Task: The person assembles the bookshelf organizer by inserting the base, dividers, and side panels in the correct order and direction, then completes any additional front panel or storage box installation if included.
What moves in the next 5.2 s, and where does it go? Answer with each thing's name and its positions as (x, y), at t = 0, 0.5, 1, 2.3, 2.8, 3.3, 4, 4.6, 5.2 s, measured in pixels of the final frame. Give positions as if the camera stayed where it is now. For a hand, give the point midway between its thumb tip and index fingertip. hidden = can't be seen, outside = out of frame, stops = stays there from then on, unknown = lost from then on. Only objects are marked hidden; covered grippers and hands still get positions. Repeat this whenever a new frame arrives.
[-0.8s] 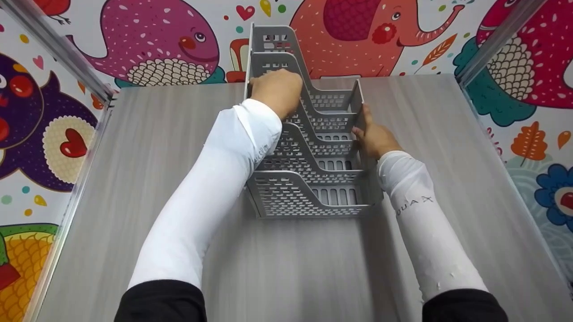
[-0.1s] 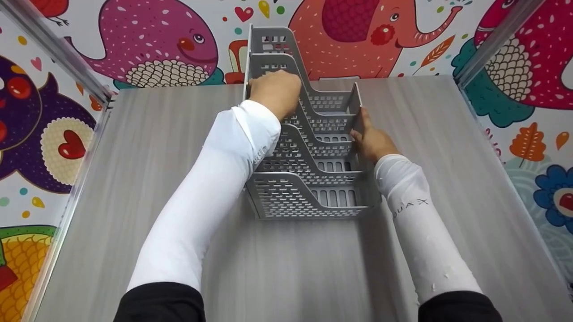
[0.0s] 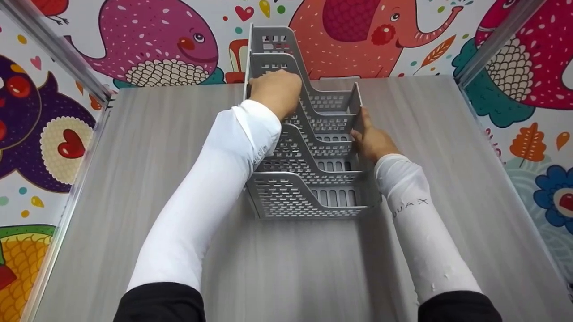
gray plastic file organizer: (308, 144) (308, 144) (307, 145) (307, 145) (303, 144) (305, 142) (304, 139) (308, 106) (313, 101)
left hand: (293, 99) (294, 100) (296, 98) (294, 101) (295, 100) (295, 100) (307, 106) (330, 165) (294, 184)
right hand: (358, 122) (357, 123) (357, 123) (356, 123) (356, 127) (345, 133) (340, 151) (340, 154) (326, 155)

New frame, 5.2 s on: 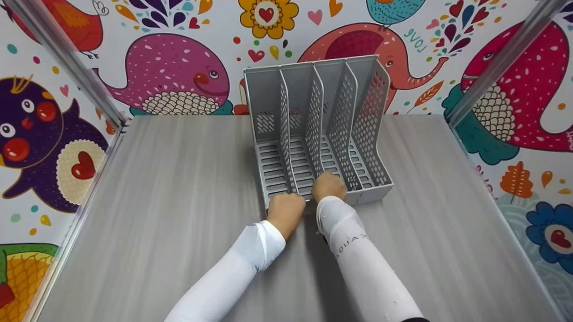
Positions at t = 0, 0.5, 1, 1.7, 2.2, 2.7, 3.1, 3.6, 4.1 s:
gray plastic file organizer: (315, 134) (317, 136) (315, 134) (314, 130) (311, 121) (312, 117) (312, 113) stops
left hand: (296, 211) (275, 199) (277, 201) (277, 195) (277, 185) (276, 175) (276, 170) stops
right hand: (326, 185) (316, 188) (340, 191) (339, 184) (337, 174) (336, 168) (336, 163) stops

